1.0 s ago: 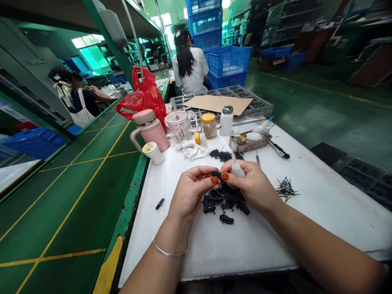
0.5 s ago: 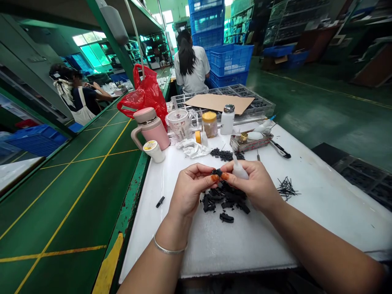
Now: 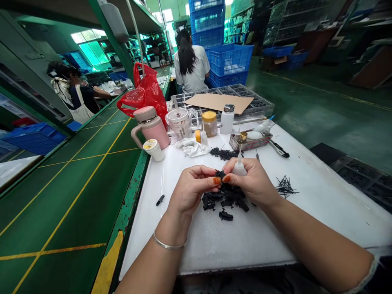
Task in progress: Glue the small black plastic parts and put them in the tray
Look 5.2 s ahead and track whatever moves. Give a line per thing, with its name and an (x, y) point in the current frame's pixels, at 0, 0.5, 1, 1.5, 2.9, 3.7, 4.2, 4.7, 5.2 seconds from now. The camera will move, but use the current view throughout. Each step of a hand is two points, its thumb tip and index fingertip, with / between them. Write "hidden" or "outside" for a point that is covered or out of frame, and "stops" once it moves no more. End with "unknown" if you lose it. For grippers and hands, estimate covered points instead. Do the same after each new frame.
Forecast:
small white glue bottle: (239, 168) (240, 168) (246, 163) (248, 164) (263, 151) (249, 169) (247, 174) (248, 179) (246, 180)
black plastic body part: (220, 175) (218, 171) (227, 167) (233, 165) hidden (233, 171) (225, 177) (228, 185) (225, 187)
tiny black plastic piece: hidden hidden hidden hidden hidden (211, 166) (211, 172) (211, 179) (213, 180)
left hand: (223, 178)/(217, 174) (222, 175)/(215, 170) (213, 170)/(211, 160) (192, 158)/(190, 155) (221, 156)/(221, 159) (212, 166)/(211, 162) (215, 170)/(209, 169) (219, 176)/(211, 177) (219, 175)/(210, 178)
right hand: (221, 179)/(226, 177) (220, 175)/(223, 174) (226, 169)/(230, 171) (234, 160)/(237, 165) (247, 149)/(249, 157) (232, 171)/(236, 181) (230, 176)/(233, 186) (230, 185)/(236, 191) (229, 186)/(233, 193)

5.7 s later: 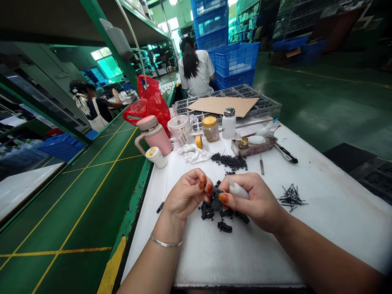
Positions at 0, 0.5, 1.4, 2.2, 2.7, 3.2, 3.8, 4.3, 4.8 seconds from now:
small white glue bottle: (238, 191) (237, 192) (236, 195) (235, 194) (233, 191) (232, 197) (230, 193) (230, 181) (235, 180)
black plastic body part: (216, 198) (215, 200) (215, 203) (214, 203) (214, 201) (212, 200) (211, 202) (211, 190) (211, 178)
tiny black plastic piece: (204, 187) (204, 190) (207, 194) (206, 195) (207, 194) (208, 193) (207, 195) (208, 185) hidden
left hand: (208, 183)/(203, 182) (210, 188)/(203, 187) (211, 192)/(203, 193) (210, 191)/(204, 193) (211, 193)/(205, 191) (211, 195)/(208, 191) (210, 195)/(207, 192) (210, 182)/(207, 179) (214, 182)/(209, 172)
right hand: (218, 199)/(226, 205) (216, 202)/(225, 208) (216, 206)/(229, 211) (215, 206)/(228, 209) (213, 202)/(225, 206) (216, 202)/(227, 208) (213, 200)/(224, 207) (209, 190)/(220, 194) (214, 180)/(217, 182)

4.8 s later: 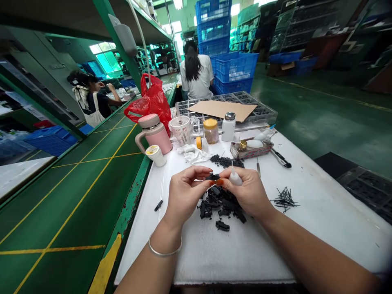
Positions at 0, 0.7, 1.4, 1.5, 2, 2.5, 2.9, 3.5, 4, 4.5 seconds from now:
left hand: (216, 181)/(211, 172) (216, 183)/(213, 177) (214, 181)/(213, 174) (214, 180)/(213, 174) (216, 181)/(213, 176) (217, 183)/(213, 178) (216, 182)/(212, 176) (214, 181)/(210, 176) (214, 184)/(212, 179) (219, 182)/(218, 186)
right hand: (216, 179)/(218, 181) (215, 180)/(214, 181) (214, 181)/(217, 187) (214, 181)/(217, 188) (216, 179)/(215, 178) (216, 180)/(214, 177) (214, 182)/(215, 177) (213, 183)/(215, 181) (215, 188)/(219, 189) (218, 184)/(222, 187)

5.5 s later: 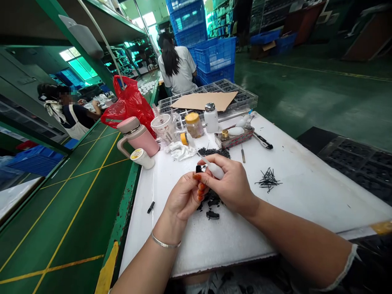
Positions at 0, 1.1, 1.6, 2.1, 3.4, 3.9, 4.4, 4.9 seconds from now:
left hand: (204, 175)/(205, 182) (199, 171)/(206, 178) (198, 172)/(204, 167) (194, 171)/(204, 165) (194, 172)/(204, 172) (191, 174)/(196, 166) (190, 176)/(194, 170) (191, 175)/(191, 171)
right hand: (196, 174)/(199, 165) (198, 170)/(198, 162) (202, 171)/(196, 165) (204, 170)/(199, 164) (201, 171)/(195, 165) (202, 171)/(202, 166) (202, 176)/(199, 175) (203, 173)/(202, 170)

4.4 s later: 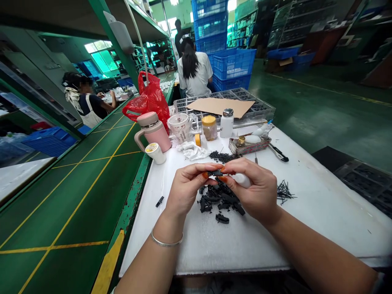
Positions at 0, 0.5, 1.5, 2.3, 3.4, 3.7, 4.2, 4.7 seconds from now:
left hand: (212, 174)/(216, 169) (213, 174)/(214, 170) (213, 174)/(213, 171) (212, 175)/(208, 168) (212, 173)/(209, 167) (212, 172)/(210, 167) (212, 172)/(208, 164) (211, 172)/(211, 166)
right hand: (223, 176)/(223, 174) (224, 174)/(224, 170) (222, 173)/(224, 170) (222, 175)/(224, 172) (221, 169)/(224, 171) stops

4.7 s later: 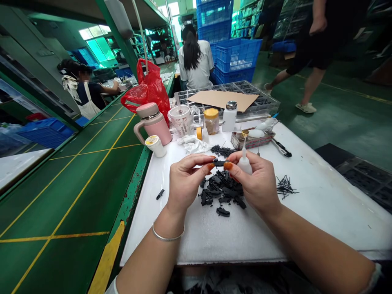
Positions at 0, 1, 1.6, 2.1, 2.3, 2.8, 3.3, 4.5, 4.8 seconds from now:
small white glue bottle: (245, 165) (243, 170) (243, 173) (243, 175) (247, 174) (245, 173) (245, 172) (244, 167) (244, 167)
left hand: (214, 165)/(215, 158) (213, 163)/(213, 158) (213, 166)/(212, 162) (214, 167)/(211, 153) (218, 174)/(213, 157) (216, 171)/(211, 164) (215, 171)/(210, 164) (212, 164)/(212, 158) (213, 164)/(211, 158)
right hand: (224, 162)/(228, 165) (223, 166)/(226, 167) (223, 169)/(225, 168) (223, 172)/(226, 169) (225, 171)/(227, 168) (224, 170)/(226, 167) (224, 169)/(226, 166) (223, 165)/(225, 168) (224, 165)/(225, 167)

